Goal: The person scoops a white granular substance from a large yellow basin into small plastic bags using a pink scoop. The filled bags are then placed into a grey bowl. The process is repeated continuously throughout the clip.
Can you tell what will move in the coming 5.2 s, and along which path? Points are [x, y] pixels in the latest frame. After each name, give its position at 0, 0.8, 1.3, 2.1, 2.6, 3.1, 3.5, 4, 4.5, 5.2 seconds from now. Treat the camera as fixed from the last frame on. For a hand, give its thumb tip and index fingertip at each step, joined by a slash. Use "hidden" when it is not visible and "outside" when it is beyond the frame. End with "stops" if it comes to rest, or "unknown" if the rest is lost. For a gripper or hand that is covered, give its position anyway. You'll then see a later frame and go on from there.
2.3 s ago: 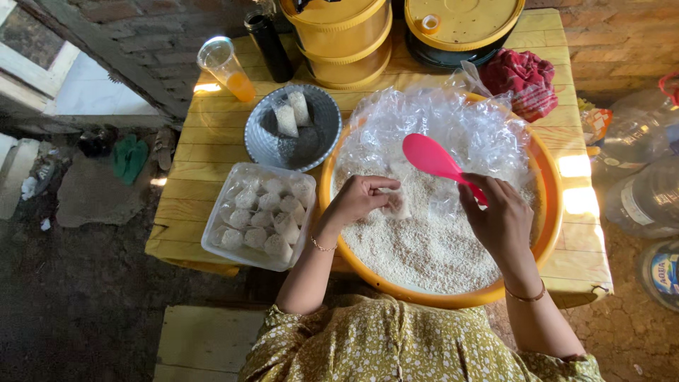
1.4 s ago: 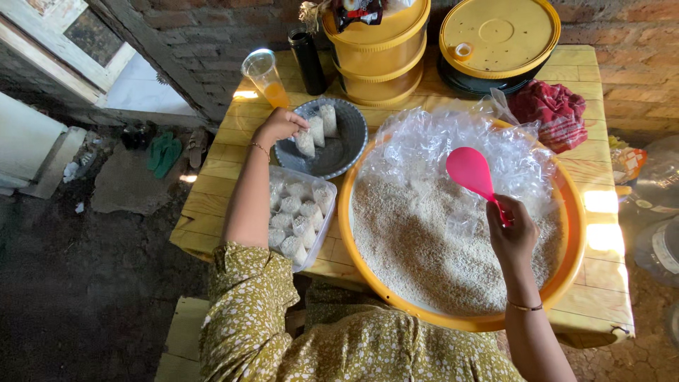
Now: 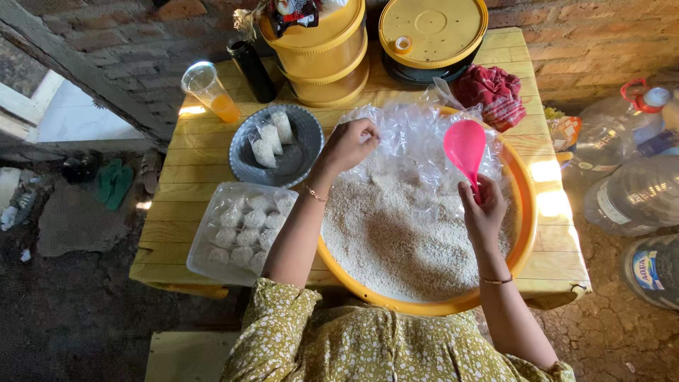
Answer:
pink plastic scoop: [466, 152] [413, 126] [431, 132] [378, 169] [377, 170] [361, 155] [366, 141] [353, 167] [429, 88] [346, 176]
small clear plastic bag: [380, 138] [381, 181] [375, 186] [370, 203] [328, 198] [330, 206] [324, 208] [327, 209] [333, 211] [337, 213]
left hand: [376, 140]/[374, 138] [373, 178]/[370, 177] [356, 183]/[353, 176] [372, 205]/[361, 193] [316, 202]/[319, 192] [321, 210]/[327, 204] [316, 215]/[321, 205] [318, 215]/[322, 205] [324, 215]/[328, 206] [334, 214]/[333, 207]
right hand: [463, 182]/[470, 176] [403, 170]/[408, 162] [416, 176]/[425, 163] [387, 200]/[387, 194] [405, 186]/[401, 189] [374, 183]/[382, 172] [382, 172]/[389, 170] [380, 189]/[381, 183] [442, 120]/[452, 116] [371, 199]/[374, 193]

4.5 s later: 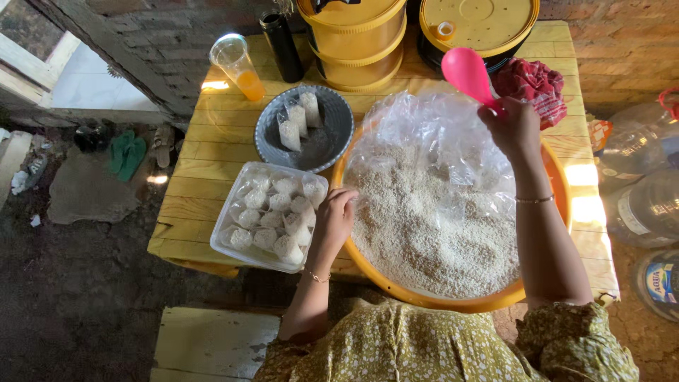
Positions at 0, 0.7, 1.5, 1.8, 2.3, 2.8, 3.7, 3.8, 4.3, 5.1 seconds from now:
pink plastic scoop: [469, 76] [371, 163] [370, 160] [382, 131] [478, 77] [395, 223] [412, 194] [415, 194] [403, 211] [403, 220]
small clear plastic bag: [359, 197] [363, 200] [363, 204] [358, 202] [359, 203] [355, 198] [373, 193] [374, 193] [388, 197] [391, 200]
pile of clear plastic bags: [446, 138] [454, 137] [458, 136] [463, 135] [450, 136] [457, 134] stops
left hand: [349, 200]/[354, 191] [359, 200]/[359, 193] [359, 204]/[359, 197] [354, 205]/[355, 199] [352, 205]/[355, 198] [352, 200]/[351, 187] [370, 198]/[369, 185] [373, 196]/[372, 187] [384, 190]/[381, 185] [390, 196]/[385, 190]
right hand: [480, 111]/[490, 107] [395, 188]/[399, 182] [398, 179]/[397, 174] [410, 153]/[414, 144] [493, 114]/[503, 99] [424, 228]/[425, 232] [442, 209]/[445, 204] [447, 211]/[449, 203] [422, 215]/[429, 203] [397, 203]/[404, 196]

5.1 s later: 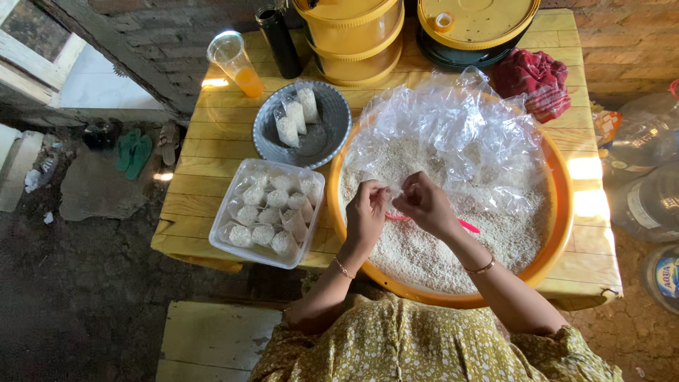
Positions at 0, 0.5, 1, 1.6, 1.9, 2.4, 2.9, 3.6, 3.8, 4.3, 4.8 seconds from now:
pink plastic scoop: [403, 216] [406, 205] [410, 198] [414, 194] [410, 188] [398, 179] [380, 150] [373, 228] [382, 201] [406, 173] [413, 180]
small clear plastic bag: [390, 196] [371, 195] [378, 199] [389, 204] [388, 203] [378, 210] [380, 202] [355, 188] [359, 189] [369, 192] [378, 192]
left hand: [390, 192]/[384, 186] [369, 195]/[371, 183] [371, 197]/[373, 189] [386, 202]/[388, 191] [388, 202]/[387, 191] [376, 200]/[374, 186] [376, 201]/[378, 184] [347, 182]/[349, 164] [351, 190]/[353, 171] [361, 193]/[363, 175] [378, 191]/[377, 173]
right hand: [397, 200]/[404, 193] [421, 201]/[423, 200] [438, 218]/[440, 210] [440, 207]/[445, 206] [442, 192]/[449, 199] [427, 192]/[431, 196] [384, 192]/[400, 185] [404, 226]/[404, 233] [408, 203]/[412, 212] [429, 187]/[435, 188] [444, 189]/[452, 186]

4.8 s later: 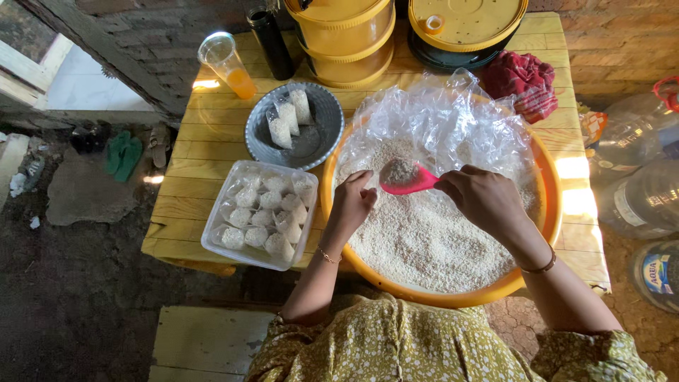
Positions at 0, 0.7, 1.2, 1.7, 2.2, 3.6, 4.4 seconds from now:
pink plastic scoop: [407, 178] [404, 167] [397, 161] [414, 228] [401, 164] [400, 159] [420, 170]
small clear plastic bag: [372, 191] [374, 191] [373, 189] [364, 188] [368, 196] [375, 190] [368, 206]
left hand: [373, 189]/[371, 171] [375, 188]/[370, 168] [374, 187]/[370, 167] [368, 190]/[363, 164] [369, 201]/[367, 174] [379, 186]/[370, 162] [375, 198]/[378, 184]
right hand: [438, 186]/[446, 184] [426, 177]/[444, 178] [417, 176]/[434, 173] [439, 215]/[445, 219] [420, 169]/[431, 180] [421, 173]/[438, 175] [443, 181]/[462, 188]

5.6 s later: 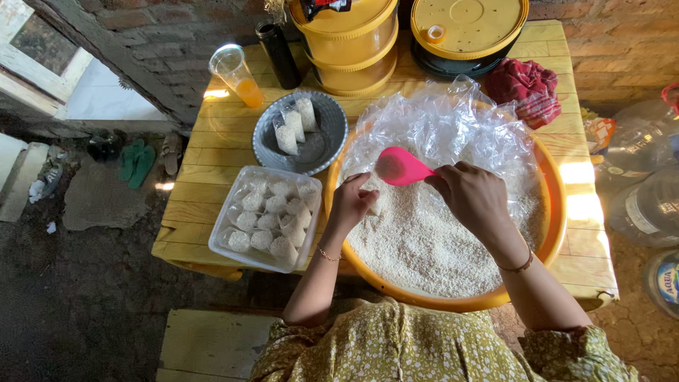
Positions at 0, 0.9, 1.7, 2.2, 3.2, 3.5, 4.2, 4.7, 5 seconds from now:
pink plastic scoop: [402, 167] [418, 145] [432, 146] [435, 143] [432, 148] [432, 148] [429, 152] [431, 151] [440, 142]
small clear plastic bag: [375, 198] [376, 197] [277, 142] [285, 148] [280, 154] [274, 152] stops
left hand: [376, 192]/[369, 174] [379, 199]/[379, 173] [277, 133]/[272, 126] [277, 136]/[275, 140] [267, 146]/[270, 150] [264, 141]/[263, 146] [261, 135]/[262, 136] [350, 149]/[345, 148] [363, 148]/[364, 150]
right hand: [428, 181]/[439, 179] [439, 166]/[450, 162] [452, 168]/[460, 165] [455, 165]/[461, 162] [454, 169]/[460, 166] [453, 170]/[460, 167] [450, 172]/[457, 169] [453, 172]/[460, 169] [447, 171]/[453, 172]

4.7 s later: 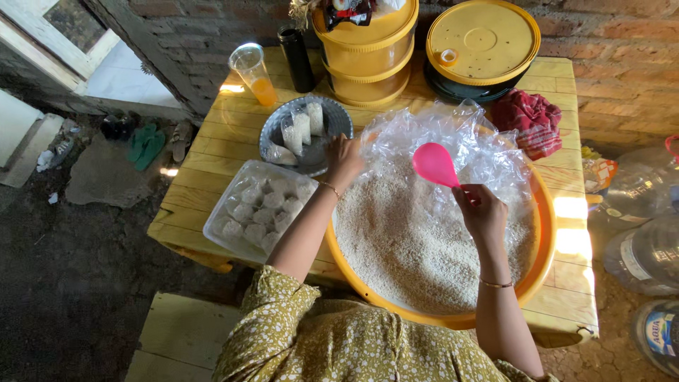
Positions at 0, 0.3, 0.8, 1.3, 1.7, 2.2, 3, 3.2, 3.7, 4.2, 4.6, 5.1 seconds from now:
pink plastic scoop: [437, 167] [447, 159] [441, 172] [421, 175] [417, 176] [410, 182] [424, 184] [439, 171] [430, 226] [455, 178] [449, 194] [455, 177]
small empty clear plastic bag: [371, 152] [380, 151] [405, 210] [410, 206] [401, 203] [400, 207] [367, 197] [367, 200] [360, 193] [359, 197] [377, 195] [370, 196]
pile of clear plastic bags: [451, 152] [451, 152] [451, 152] [451, 152] [451, 152] [451, 152] [451, 152] [458, 148] [463, 150] [464, 150] [464, 153] [470, 147]
left hand: [359, 157]/[355, 155] [372, 156]/[373, 159] [391, 198]/[387, 194] [415, 216]/[404, 207] [400, 209]/[391, 199] [398, 205]/[391, 198] [356, 194]/[360, 183] [357, 197]/[362, 186] [350, 187]/[354, 179] [346, 193]/[354, 184] [364, 194]/[372, 183] [358, 196]/[366, 184]
right hand: [456, 189]/[463, 188] [451, 188]/[456, 190] [428, 210]/[439, 206] [415, 210]/[422, 212] [409, 210]/[418, 208] [406, 216]/[413, 211] [432, 208]/[461, 193] [459, 195]/[476, 187] [463, 236]/[465, 233] [481, 206]/[485, 201] [462, 225]/[473, 214] [477, 200]/[483, 190]

